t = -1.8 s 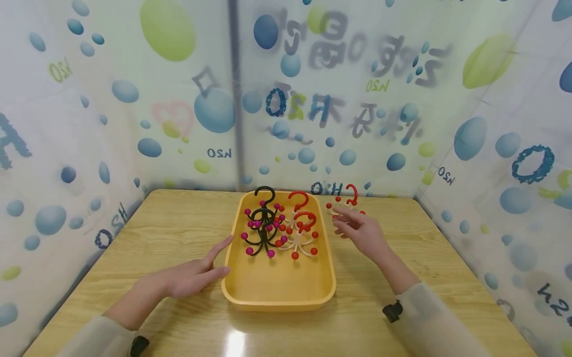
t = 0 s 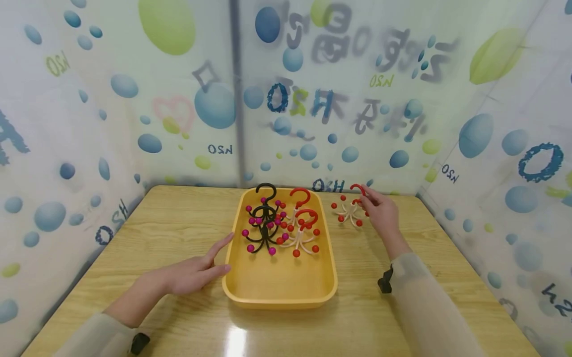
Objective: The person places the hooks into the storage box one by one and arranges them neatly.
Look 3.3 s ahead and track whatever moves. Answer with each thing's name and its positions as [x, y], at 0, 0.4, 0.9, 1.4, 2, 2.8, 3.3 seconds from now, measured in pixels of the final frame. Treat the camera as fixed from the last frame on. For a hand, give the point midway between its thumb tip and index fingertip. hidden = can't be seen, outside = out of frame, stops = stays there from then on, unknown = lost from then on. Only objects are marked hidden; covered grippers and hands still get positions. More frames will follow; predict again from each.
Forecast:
red and white multi-prong hook: [350, 208] [356, 219] [367, 241] [357, 249] [313, 252] [286, 264] [285, 266]
right hand: [357, 190] [364, 202] [379, 221] [376, 229] [323, 231] [287, 242] [287, 243]

